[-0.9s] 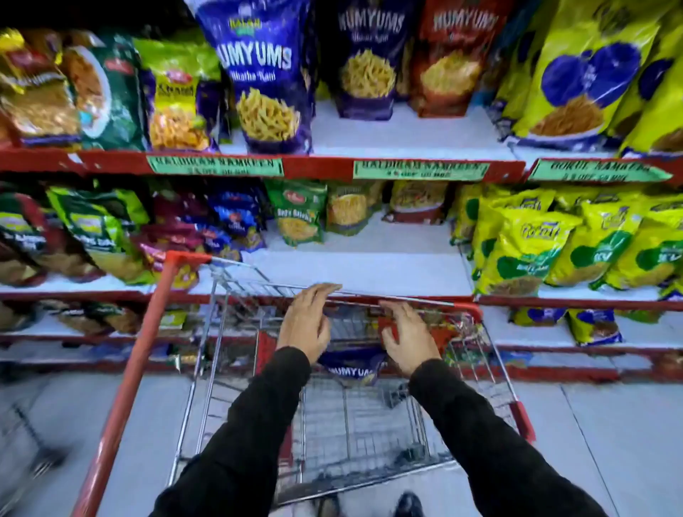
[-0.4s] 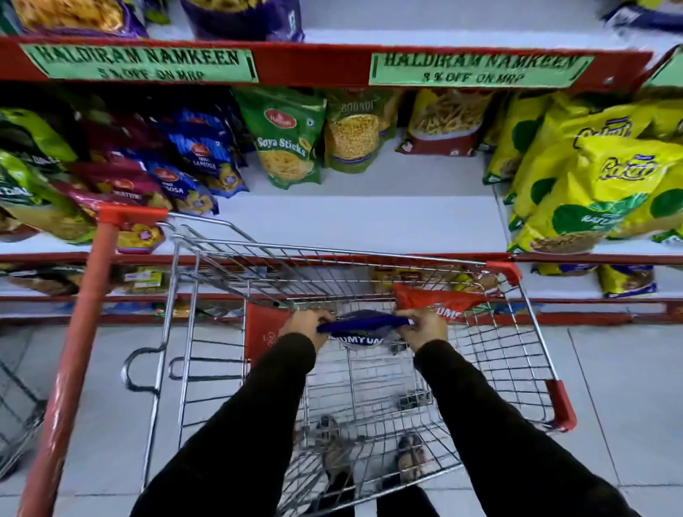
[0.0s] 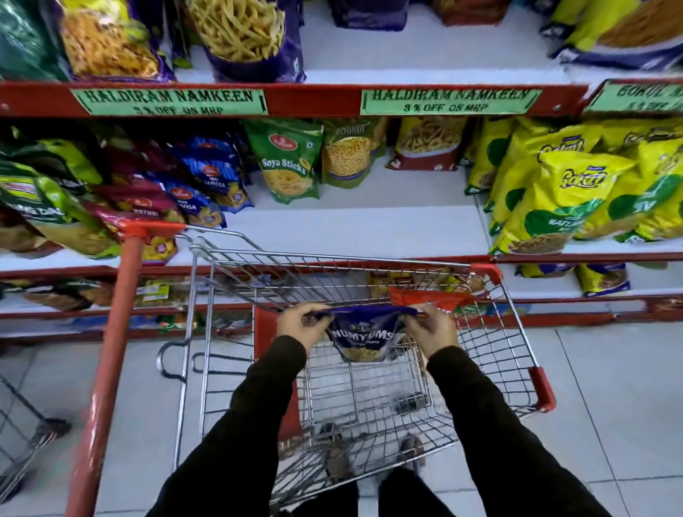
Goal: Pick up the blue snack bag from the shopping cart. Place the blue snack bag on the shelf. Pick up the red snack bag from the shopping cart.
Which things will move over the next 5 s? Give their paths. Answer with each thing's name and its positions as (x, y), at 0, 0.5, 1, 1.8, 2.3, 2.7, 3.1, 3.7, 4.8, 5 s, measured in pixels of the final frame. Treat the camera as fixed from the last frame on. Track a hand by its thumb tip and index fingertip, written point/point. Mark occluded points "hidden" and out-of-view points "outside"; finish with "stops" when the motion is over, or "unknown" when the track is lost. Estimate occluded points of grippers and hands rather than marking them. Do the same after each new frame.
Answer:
blue Numyums snack bag: (365, 333) (407, 239) outside outside outside outside outside stops
red Numyums snack bag: (427, 302) (427, 302) (427, 302) (427, 302) (427, 302) (427, 302) (427, 302) (424, 309) (642, 92) outside
left hand: (328, 321)/(327, 313) (358, 166)/(362, 170) outside outside outside outside (369, 188)/(371, 176) (393, 306)/(386, 301) (557, 25)/(549, 32) outside
right hand: (406, 322)/(404, 315) (483, 176)/(488, 174) outside outside outside outside/(438, 10) (491, 184)/(489, 182) (450, 316)/(455, 313) outside outside

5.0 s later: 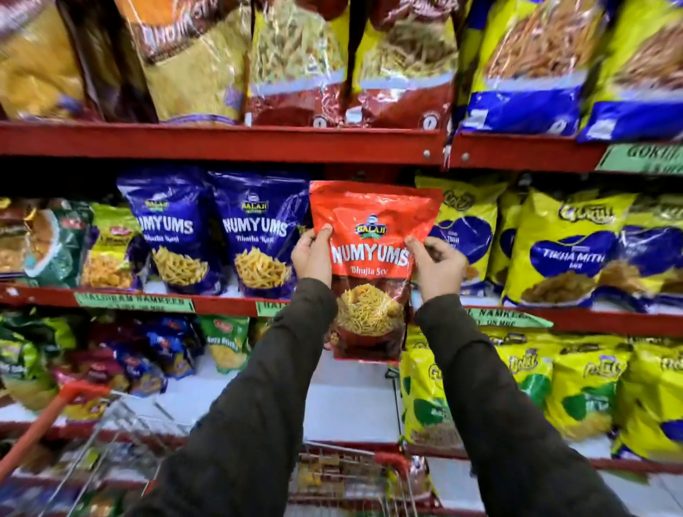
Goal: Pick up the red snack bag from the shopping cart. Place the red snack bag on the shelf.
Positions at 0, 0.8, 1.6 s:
red Numyums snack bag: (370, 269) (361, 215) (356, 228)
left hand: (332, 228)/(334, 232) (332, 194)/(325, 195) (324, 243)/(329, 245)
right hand: (408, 239)/(414, 245) (390, 206)/(393, 210) (390, 242)/(380, 248)

